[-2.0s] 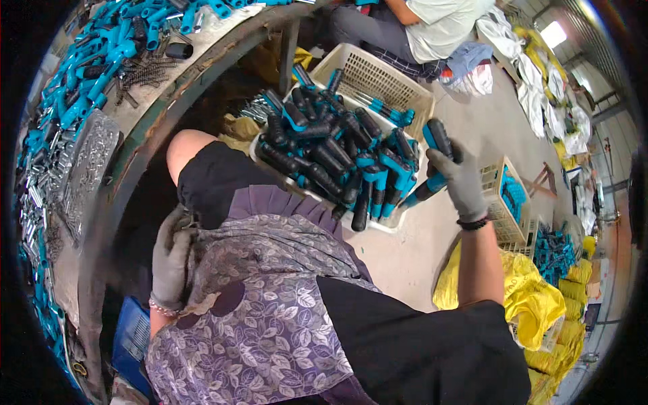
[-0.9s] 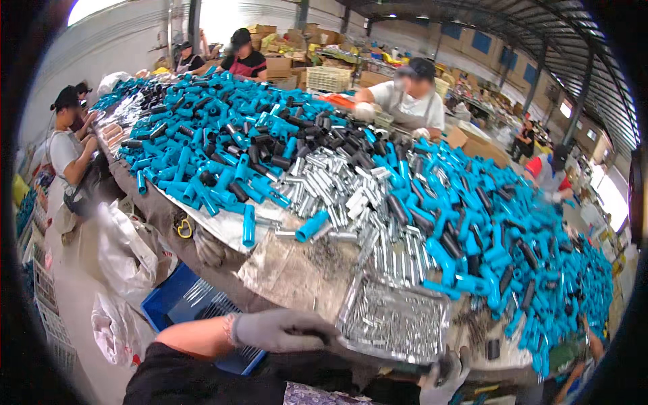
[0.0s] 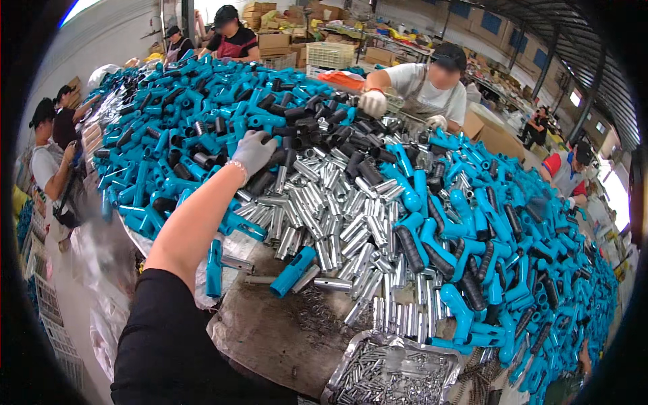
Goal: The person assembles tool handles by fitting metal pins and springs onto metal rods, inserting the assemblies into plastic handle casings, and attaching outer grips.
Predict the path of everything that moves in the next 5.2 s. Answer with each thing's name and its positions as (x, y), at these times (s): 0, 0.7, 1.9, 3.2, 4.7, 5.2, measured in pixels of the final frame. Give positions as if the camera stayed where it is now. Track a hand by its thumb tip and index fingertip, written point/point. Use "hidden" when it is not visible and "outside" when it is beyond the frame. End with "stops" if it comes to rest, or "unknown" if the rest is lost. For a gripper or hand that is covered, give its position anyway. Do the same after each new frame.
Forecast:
left hand: (276, 142)/(269, 135) (460, 200)/(446, 178) (391, 179)/(397, 169) (465, 223)/(462, 195) (415, 195)/(411, 178) (397, 184)/(396, 176)
right hand: outside outside outside/(437, 404) outside outside outside

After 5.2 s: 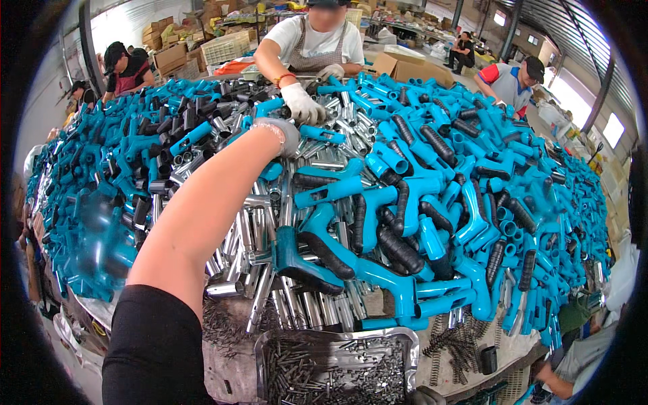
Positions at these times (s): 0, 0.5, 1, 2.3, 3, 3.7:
slotted silver metal tube: hidden hidden hidden (215, 360) outside outside
left hand: (285, 151)/(285, 143) (266, 147)/(261, 132) (303, 143)/(300, 141) (170, 360)/(197, 371) outside outside/(308, 398)
right hand: (403, 404)/(411, 393) outside/(409, 394) (402, 404)/(413, 391) (405, 400)/(417, 381) outside outside

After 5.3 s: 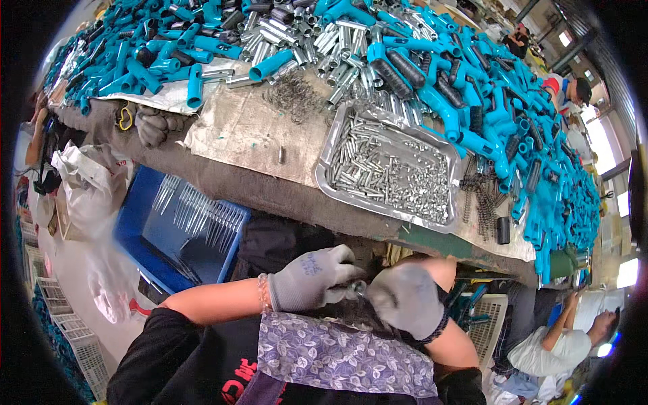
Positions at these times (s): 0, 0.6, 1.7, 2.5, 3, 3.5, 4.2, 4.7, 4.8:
slotted silver metal tube: (356, 290) (316, 304) (298, 280) (222, 266) (222, 272) (235, 294) (200, 241) (183, 207) (205, 219)
short silver coil spring: hidden hidden (326, 276) (284, 232) (254, 257) (247, 287) (226, 246) (213, 215) (211, 209)
thin metal rod with thick end: hidden hidden hidden hidden hidden hidden hidden (198, 227) (232, 241)
left hand: (348, 294)/(358, 273) (307, 310)/(309, 289) (282, 286)/(285, 268) (213, 276)/(210, 261) (216, 284)/(214, 273) (225, 303)/(242, 269) (179, 200)/(178, 201) (193, 236)/(191, 227) (213, 254)/(209, 241)
right hand: (380, 284)/(381, 281) (328, 108)/(329, 99) (322, 283)/(320, 261) (286, 226)/(288, 219) (261, 265)/(257, 249) (255, 291)/(253, 276) (355, 277)/(358, 253) (293, 272)/(292, 246) (257, 258)/(260, 232)

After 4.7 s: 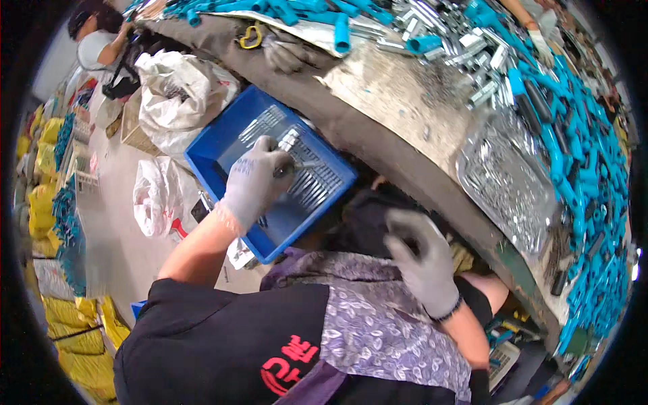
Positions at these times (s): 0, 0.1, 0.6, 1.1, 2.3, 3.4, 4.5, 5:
slotted silver metal tube: (287, 143) (316, 161) (423, 259) (421, 293) (427, 287) (416, 261) hidden hidden
short silver coil spring: (327, 160) (327, 153) (444, 258) (440, 298) (443, 291) hidden hidden hidden
thin metal rod with thick end: (296, 168) (337, 193) (460, 284) (466, 309) (453, 292) (440, 257) hidden hidden
teal plastic handle casing: hidden hidden hidden hidden hidden hidden (416, 291) (426, 262)
left hand: (287, 175)/(287, 165) (310, 199)/(312, 184) (407, 274)/(427, 251) (404, 295)/(413, 280) (414, 291)/(412, 275) (406, 265)/(412, 253) (405, 269)/(407, 258) (411, 279)/(417, 263)
right hand: (392, 243)/(399, 218) (366, 218)/(376, 193) (472, 295)/(469, 291) (469, 312)/(473, 309) (461, 292)/(460, 283) (592, 272)/(594, 267) (428, 295)/(432, 285) (494, 207)/(500, 191)

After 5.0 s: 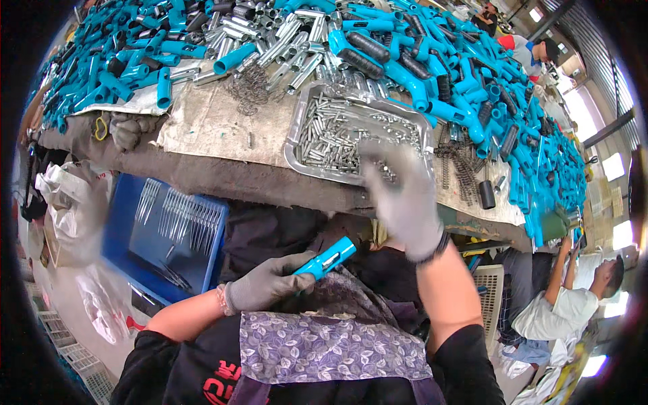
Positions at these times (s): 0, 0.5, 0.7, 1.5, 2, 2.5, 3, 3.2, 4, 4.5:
slotted silver metal tube: hidden hidden hidden hidden hidden hidden (332, 255) (341, 255) (321, 257) (308, 259)
teal plastic handle casing: (326, 259) (305, 246) (305, 252) (314, 277) (326, 281) (333, 243) (363, 189) (374, 191) (369, 223) (331, 193)
left hand: (314, 282)/(323, 262) (295, 263)/(309, 251) (296, 264)/(308, 253) (303, 295)/(313, 272) (311, 292)/(326, 269) (315, 270)/(324, 205) (354, 197)/(358, 184) (367, 202)/(370, 181) (360, 249)/(370, 204) (325, 180)/(339, 205)
right hand: (359, 177)/(359, 159) (359, 164)/(352, 151) (330, 249)/(329, 238) (321, 292)/(320, 275) (331, 293)/(335, 277) (418, 183)/(416, 165) (417, 173)/(412, 164) (398, 204)/(400, 188) (368, 241)/(367, 221) (412, 172)/(408, 165)

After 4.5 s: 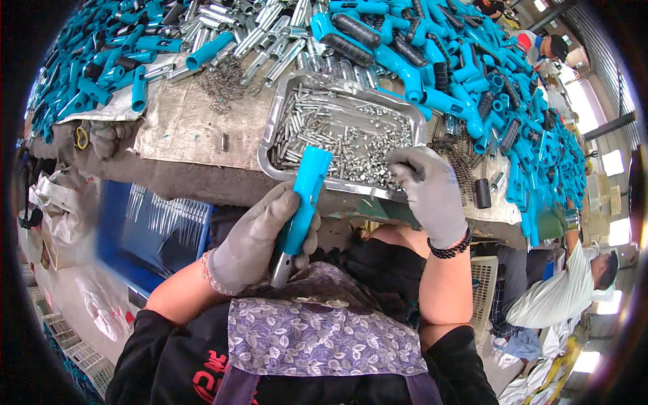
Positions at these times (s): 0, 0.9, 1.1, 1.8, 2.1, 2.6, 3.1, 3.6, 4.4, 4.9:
slotted silver metal tube: (281, 270) (256, 299) (237, 303) (232, 293) (231, 289) (228, 283) (274, 311) hidden hidden hidden
teal plastic handle casing: (304, 200) (305, 240) (276, 240) (139, 24) (152, 59) (243, 211) (292, 251) (321, 291) (346, 233) (323, 236)
black ribbed grip sleeve: hidden hidden hidden hidden hidden (291, 199) (358, 235) (345, 265) (355, 220) (332, 234)
long dark coil spring: hidden hidden hidden hidden hidden hidden hidden hidden (474, 186) (372, 233)
left hand: (293, 191)/(314, 211) (269, 226)/(327, 250) (228, 238)/(307, 252) (145, 32)/(140, 38) (149, 47)/(148, 50) (221, 220)/(256, 202) (281, 257)/(315, 251) (331, 276)/(334, 274) (357, 234)/(353, 230) (326, 262)/(331, 218)
right hand: (397, 170)/(393, 162) (299, 265)/(315, 225) (287, 259)/(284, 229) (273, 252)/(273, 247) (307, 254)/(303, 251) (294, 225)/(305, 185) (379, 251)/(382, 238) (365, 283)/(358, 271) (468, 186)/(474, 180) (389, 241)/(393, 230)

